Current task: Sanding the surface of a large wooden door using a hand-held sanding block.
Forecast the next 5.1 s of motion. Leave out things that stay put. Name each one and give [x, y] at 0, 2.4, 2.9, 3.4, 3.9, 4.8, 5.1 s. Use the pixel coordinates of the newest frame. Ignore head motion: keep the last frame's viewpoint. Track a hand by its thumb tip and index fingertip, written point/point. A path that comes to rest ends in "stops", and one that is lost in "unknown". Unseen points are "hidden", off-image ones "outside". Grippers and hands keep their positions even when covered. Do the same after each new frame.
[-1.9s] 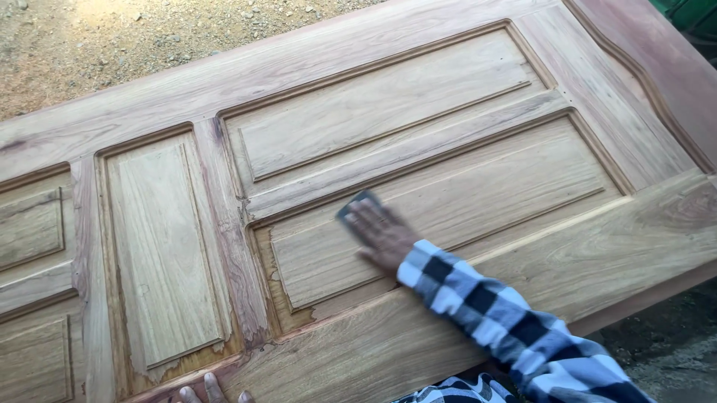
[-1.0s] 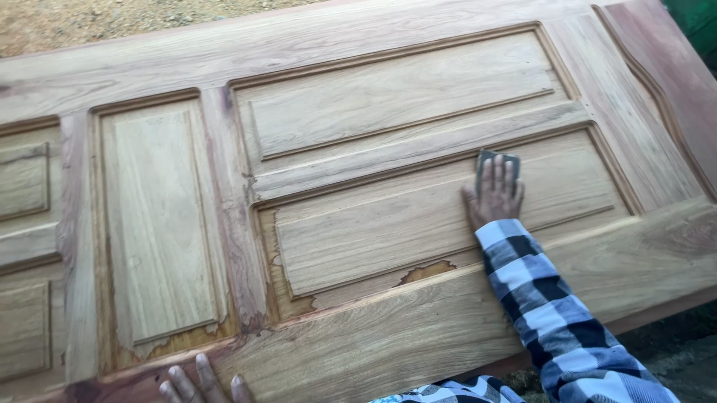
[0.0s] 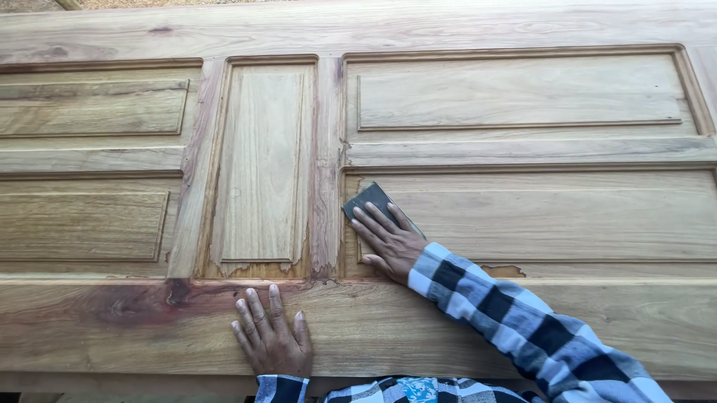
dark grey sanding block: [371, 207] [591, 232] [402, 242] [513, 217] [700, 212] [413, 197] [404, 200]
right hand: [363, 259]/[357, 219] [556, 232]/[595, 213] [375, 272]/[392, 229] [481, 236]/[508, 202] [659, 203]/[704, 197] [381, 212]/[405, 182] [391, 215]/[400, 185]

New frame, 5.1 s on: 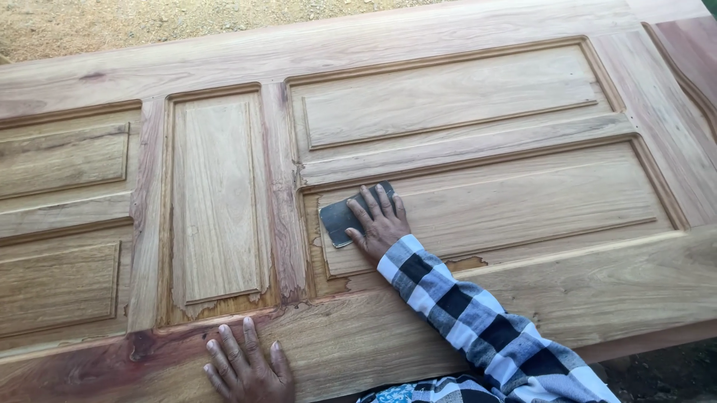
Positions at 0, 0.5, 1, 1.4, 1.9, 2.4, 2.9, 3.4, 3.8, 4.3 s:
dark grey sanding block: [357, 214] [486, 193] [374, 213] [371, 219] [552, 192] [433, 210] [457, 212] [547, 208] [567, 200] [528, 197]
left hand: [277, 342]/[247, 320] [276, 347]/[244, 324] [278, 344]/[247, 320] [277, 346]/[244, 325] [274, 346]/[243, 323] [277, 343]/[247, 321] [292, 333]/[261, 309] [536, 252]/[528, 216] [598, 238]/[577, 198] [550, 227]/[535, 195]
right hand: [347, 231]/[351, 200] [472, 207]/[480, 180] [357, 235]/[357, 201] [358, 243]/[353, 214] [519, 200]/[533, 178] [414, 232]/[419, 202] [445, 241]/[438, 209] [624, 220]/[651, 192] [711, 244]/outside [711, 243]/outside

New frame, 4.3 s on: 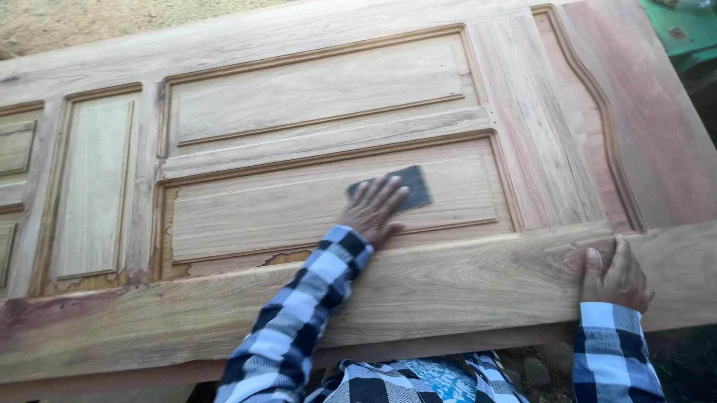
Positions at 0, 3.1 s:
dark grey sanding block: [389, 191] [289, 163]
left hand: [404, 223]/[403, 189] [302, 166]/[301, 169]

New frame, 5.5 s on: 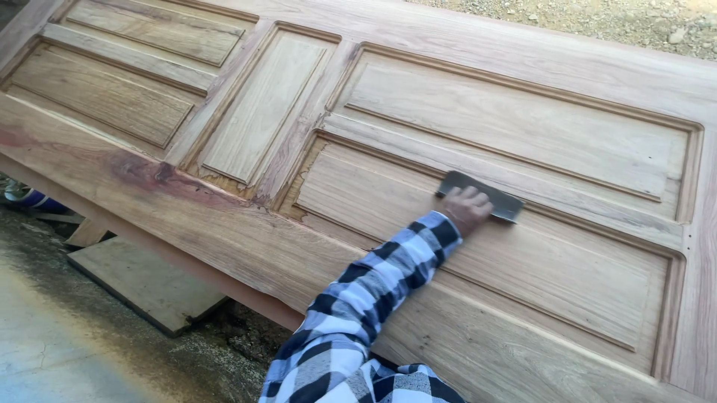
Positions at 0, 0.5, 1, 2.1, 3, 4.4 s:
dark grey sanding block: [479, 196] [395, 168] [555, 219] [525, 215] [496, 196] [404, 150]
left hand: [481, 208]/[477, 208] [399, 178]/[399, 178] [558, 230]/[557, 230] [536, 227]/[534, 228] [499, 208]/[498, 209] [403, 156]/[412, 152]

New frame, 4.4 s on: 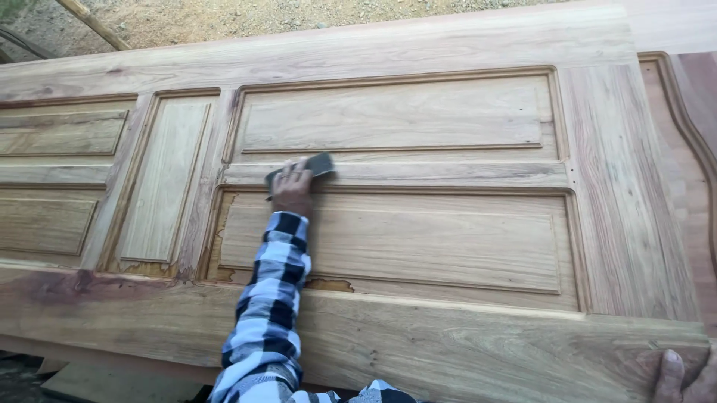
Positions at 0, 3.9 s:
dark grey sanding block: [300, 174] [495, 88]
left hand: [302, 180]/[308, 173] [509, 97]/[512, 84]
right hand: [670, 355]/[696, 349] [701, 309]/outside

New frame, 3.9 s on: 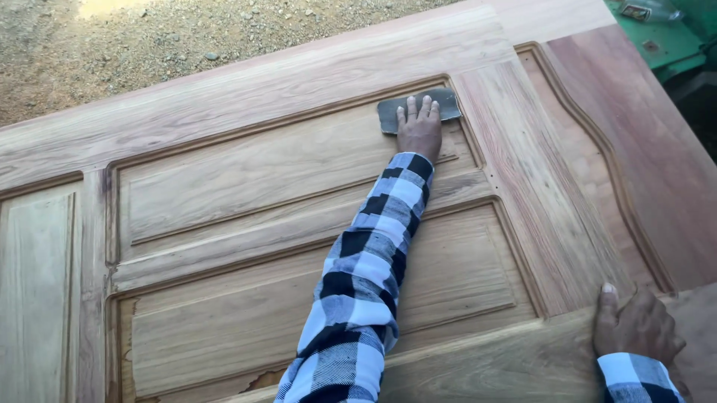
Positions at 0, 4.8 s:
dark grey sanding block: [418, 110] [174, 214]
left hand: [434, 117]/[433, 103] [184, 223]/[192, 203]

